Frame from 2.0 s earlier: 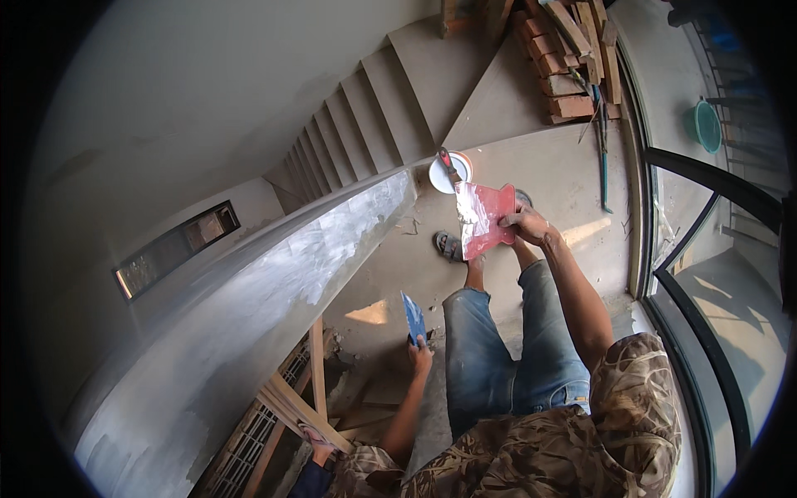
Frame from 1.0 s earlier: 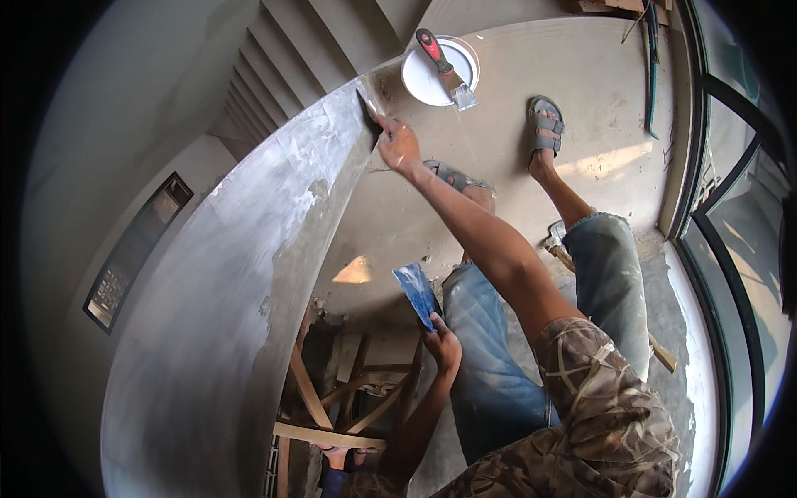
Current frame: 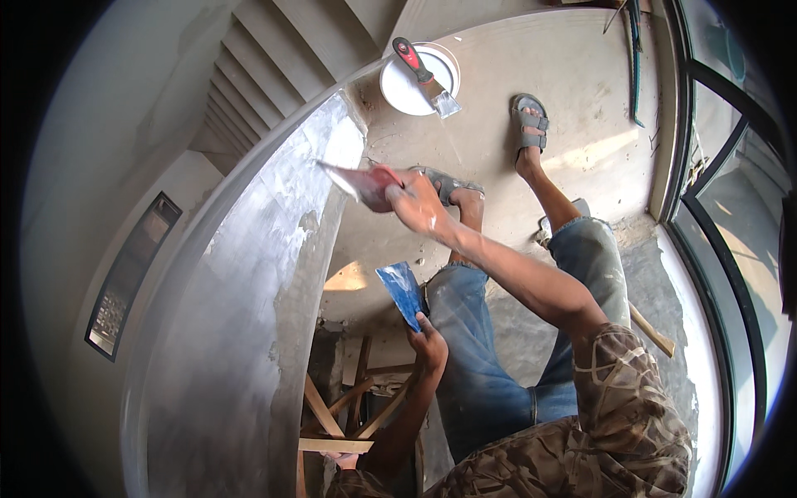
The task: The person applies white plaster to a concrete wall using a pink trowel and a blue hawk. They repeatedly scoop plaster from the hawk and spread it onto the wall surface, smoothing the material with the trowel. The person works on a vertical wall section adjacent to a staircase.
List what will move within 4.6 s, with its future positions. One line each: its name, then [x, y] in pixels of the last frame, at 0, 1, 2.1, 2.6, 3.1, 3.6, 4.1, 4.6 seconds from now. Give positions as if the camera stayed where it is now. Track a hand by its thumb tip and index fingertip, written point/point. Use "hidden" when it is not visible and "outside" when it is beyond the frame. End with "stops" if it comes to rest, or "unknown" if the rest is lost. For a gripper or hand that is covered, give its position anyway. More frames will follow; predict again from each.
pinkish-red plastic trowel: [362, 186] [363, 119] [391, 169] [372, 136] [369, 193] [411, 156] [384, 140] [380, 160]
right hand: [391, 189]/[377, 184] [382, 115]/[385, 113] [416, 176]/[404, 163] [392, 134]/[384, 133] [404, 211]/[378, 194] [426, 161]/[415, 158] [399, 143]/[396, 141] [398, 165]/[396, 160]

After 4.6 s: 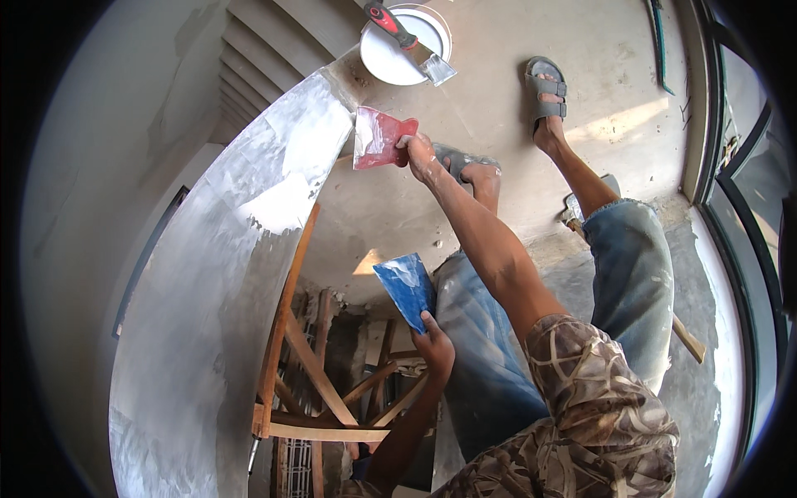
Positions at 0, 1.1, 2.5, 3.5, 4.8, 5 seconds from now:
pinkish-red plastic trowel: [380, 138] [378, 132] [367, 190] [315, 177] [281, 199] [253, 352]
blue plastic hawk: [406, 289] [398, 288] [429, 280] [434, 284] [406, 345] [398, 359]
left hand: [425, 313]/[422, 309] [420, 313]/[418, 309] [447, 301]/[440, 295] [450, 301]/[441, 293] [421, 359]/[419, 356] [415, 373]/[414, 367]
right hand: [400, 142]/[397, 136] [384, 147]/[383, 136] [399, 211]/[380, 191] [331, 186]/[326, 168] [289, 204]/[290, 184] [267, 369]/[266, 335]

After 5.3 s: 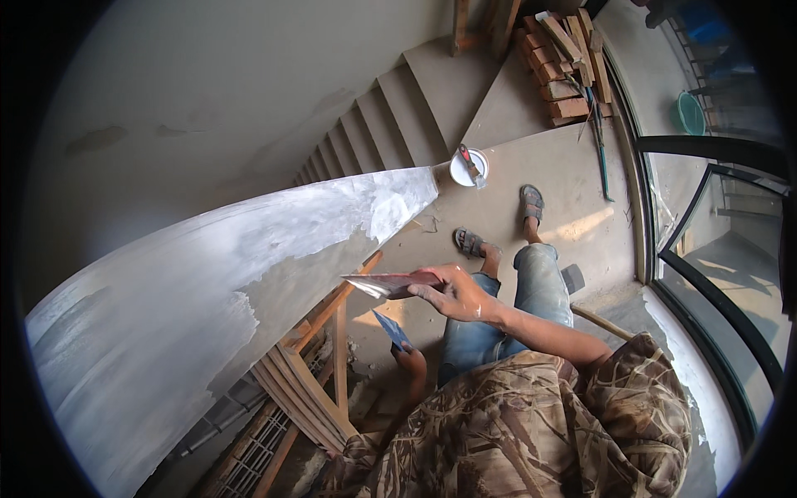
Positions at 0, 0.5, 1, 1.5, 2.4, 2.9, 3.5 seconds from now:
pinkish-red plastic trowel: [392, 285] [399, 268] [418, 198] [368, 231] [426, 206] [385, 214] [275, 256]
blue plastic hawk: [392, 330] [384, 344] [392, 364] [376, 333] [362, 341] [372, 369] [357, 303]
left hand: [402, 342]/[396, 342] [394, 355]/[386, 355] [402, 365]/[397, 367] [386, 343]/[383, 344] [369, 350]/[366, 352] [371, 351]/[368, 352] [360, 309]/[357, 306]
right hand: [419, 279]/[410, 270] [422, 272]/[409, 256] [423, 197]/[424, 195] [376, 234]/[376, 225] [432, 218]/[429, 203] [392, 206]/[390, 199] [291, 245]/[307, 225]

